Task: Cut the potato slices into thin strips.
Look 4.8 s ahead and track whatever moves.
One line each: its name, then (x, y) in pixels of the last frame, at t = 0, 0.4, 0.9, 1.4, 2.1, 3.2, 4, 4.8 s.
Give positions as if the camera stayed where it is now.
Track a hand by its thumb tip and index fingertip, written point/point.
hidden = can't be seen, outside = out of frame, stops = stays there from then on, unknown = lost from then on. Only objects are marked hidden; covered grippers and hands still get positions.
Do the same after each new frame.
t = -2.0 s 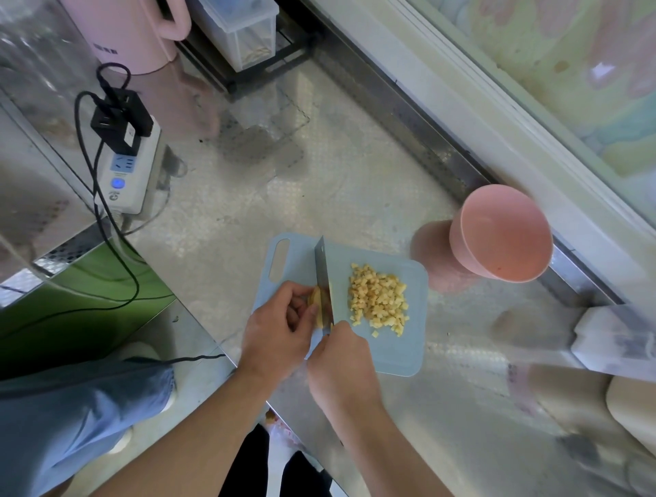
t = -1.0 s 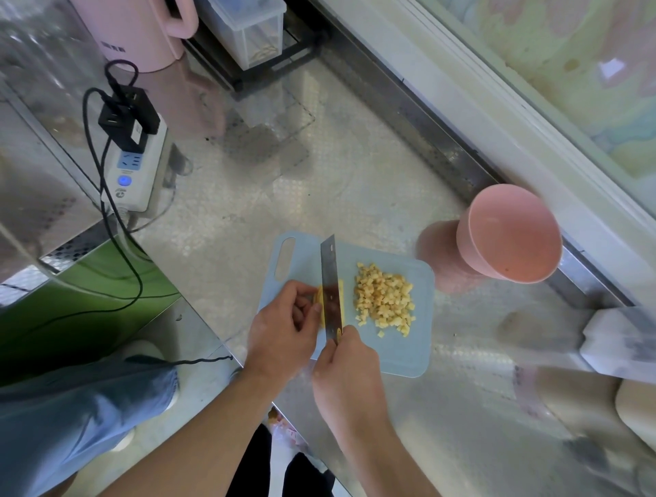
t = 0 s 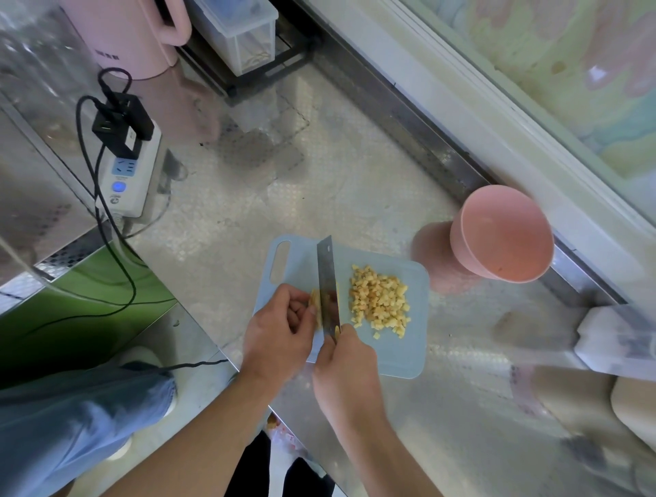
steel kitchen knife: (329, 296) (329, 297) (324, 297) (323, 291) (321, 293) (319, 297) (319, 281) (319, 298)
left hand: (315, 303)/(306, 308) (314, 304)/(306, 308) (306, 306)/(304, 312) (303, 307)/(304, 314) (301, 308)/(302, 314) (313, 309)/(307, 296) (350, 292)/(310, 266) (391, 305)/(334, 317)
right hand: (332, 342)/(329, 351) (332, 339)/(330, 355) (328, 341)/(325, 353) (330, 336)/(327, 344) (326, 339)/(323, 347) (317, 347)/(322, 344) stops

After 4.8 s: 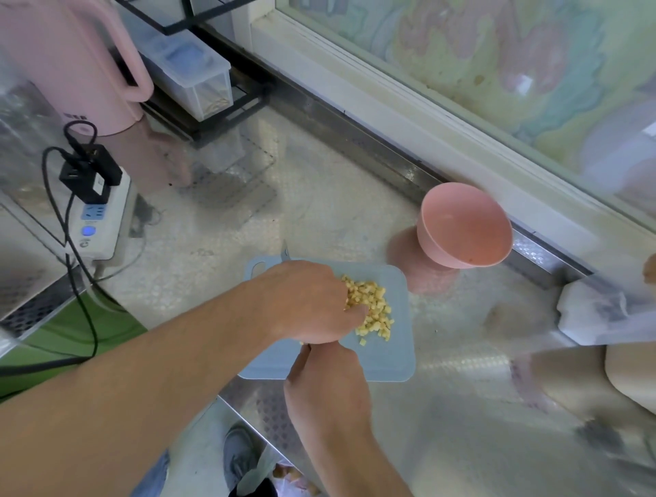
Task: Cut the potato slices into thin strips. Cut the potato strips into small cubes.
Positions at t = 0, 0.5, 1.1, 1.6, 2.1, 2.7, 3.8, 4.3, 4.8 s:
steel kitchen knife: (295, 307) (307, 289) (334, 297) (328, 299) (347, 283) (330, 315) (341, 315) (333, 307) (329, 313)
left hand: (364, 300)/(311, 322) (385, 274)/(334, 301) (248, 342)/(230, 324) (299, 298)/(297, 288) (276, 319)/(245, 310) (313, 327)/(279, 298) (325, 319)/(308, 291) (296, 326)/(301, 293) (285, 333)/(292, 303)
right hand: (304, 355)/(302, 359) (309, 339)/(310, 353) (344, 338)/(346, 358) (341, 340)/(341, 357) (362, 326)/(364, 341) (345, 362)/(345, 371) (354, 357)/(354, 369) (357, 349)/(355, 356) (353, 355)/(352, 363)

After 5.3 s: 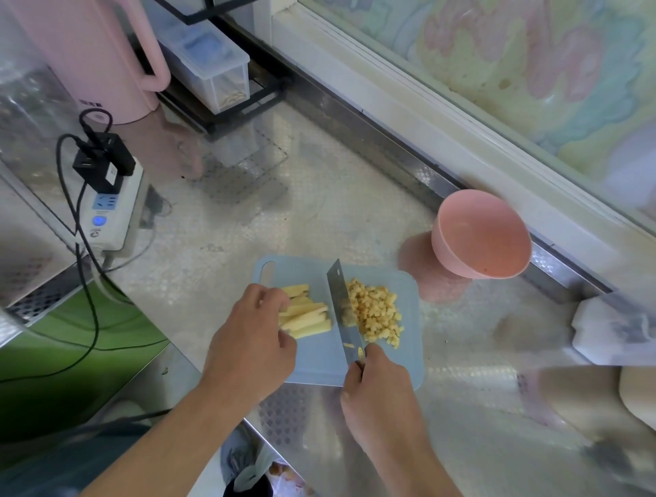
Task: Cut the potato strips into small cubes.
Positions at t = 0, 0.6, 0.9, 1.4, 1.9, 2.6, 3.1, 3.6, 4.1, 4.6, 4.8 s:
steel kitchen knife: (345, 319) (351, 316) (349, 315) (349, 314) (348, 313) (342, 317) (339, 315) (345, 308) (336, 311) (341, 306) (336, 308)
left hand: (285, 329)/(287, 306) (309, 322)/(318, 301) (312, 321)/(319, 308) (313, 330)/(316, 312) (316, 338)/(321, 316) (316, 326)/(320, 317) stops
right hand: (363, 362)/(362, 375) (368, 360)/(370, 375) (361, 354)/(363, 373) (360, 354)/(363, 375) (360, 351)/(363, 371) (354, 358)/(357, 377) (347, 370)/(342, 370) (347, 351)/(339, 356) (344, 360)/(336, 363) (344, 350)/(335, 353) (344, 354)/(338, 359)

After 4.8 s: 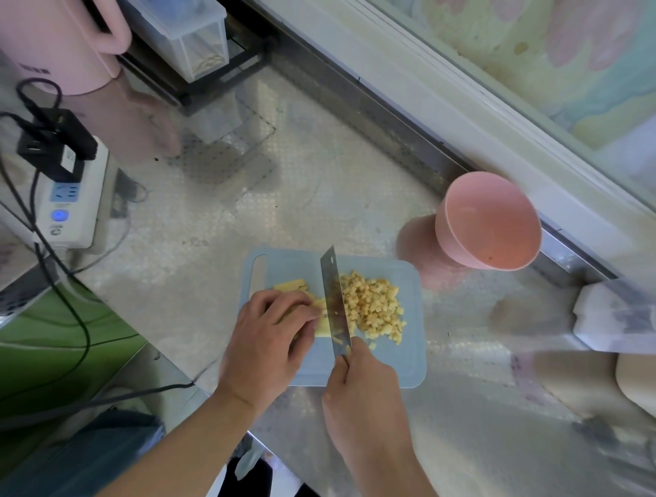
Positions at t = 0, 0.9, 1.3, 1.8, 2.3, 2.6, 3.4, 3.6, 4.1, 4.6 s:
steel kitchen knife: (336, 309) (334, 311) (328, 306) (330, 310) (324, 308) (332, 306) (323, 312) (324, 300) (325, 314) (322, 316)
left hand: (312, 325)/(316, 315) (312, 325)/(310, 316) (311, 325)/(310, 322) (310, 327)/(308, 323) (310, 329)/(309, 325) (308, 324)/(309, 316) (308, 326)/(302, 325) stops
right hand: (346, 359)/(341, 365) (340, 359)/(333, 367) (336, 360)/(327, 361) (336, 357)/(331, 370) (328, 367)/(324, 360) (335, 353)/(331, 365) (329, 365)/(325, 369) (325, 349)/(319, 353) (331, 362)/(331, 380) (326, 365)/(327, 379)

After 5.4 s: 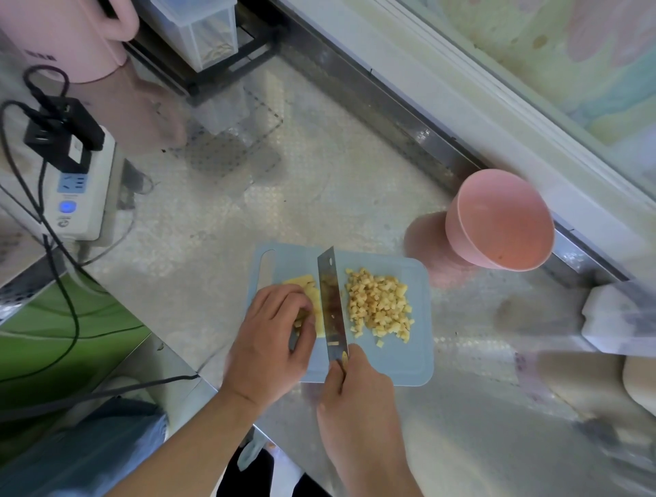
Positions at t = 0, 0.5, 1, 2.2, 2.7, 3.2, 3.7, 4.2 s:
steel kitchen knife: (332, 312) (329, 313) (323, 306) (325, 312) (317, 301) (333, 310) (341, 307) (334, 309)
left hand: (310, 319)/(309, 315) (310, 320)/(309, 316) (309, 318)/(308, 316) (305, 320)/(304, 318) (304, 319)/(304, 318) (293, 303)/(297, 302) (289, 279)/(298, 276) (288, 305)/(290, 290)
right hand: (337, 359)/(336, 375) (333, 360)/(335, 379) (326, 364)/(324, 362) (329, 358)/(329, 374) (321, 354)/(320, 357) (338, 356)/(337, 375) (347, 352)/(347, 375) (339, 357)/(341, 379)

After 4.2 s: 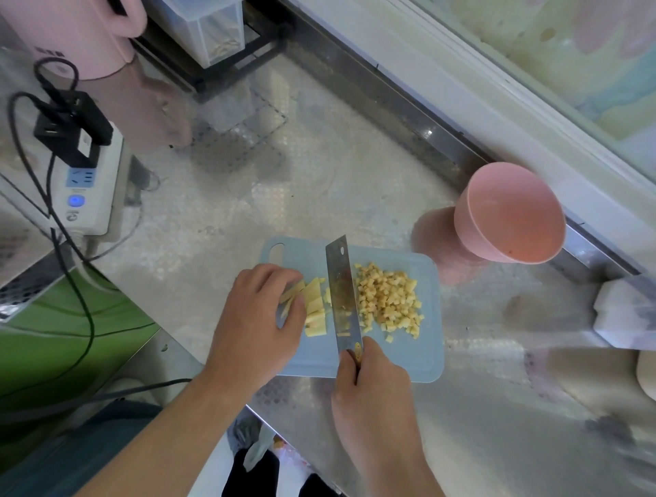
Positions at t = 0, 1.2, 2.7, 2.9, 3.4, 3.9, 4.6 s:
steel kitchen knife: (344, 302) (334, 290) (326, 306) (322, 308) (317, 293) (321, 303) (314, 304)
left hand: (298, 299)/(299, 284) (305, 309)/(301, 312) (299, 308)/(301, 308) (301, 310)/(300, 311) (302, 312)/(301, 311) (297, 311)/(297, 307) (296, 310)/(295, 309)
right hand: (351, 350)/(353, 372) (337, 335)/(337, 353) (328, 352)/(337, 373) (327, 353)/(333, 373) (323, 348)/(324, 356) (326, 348)/(333, 371) (321, 352)/(323, 366)

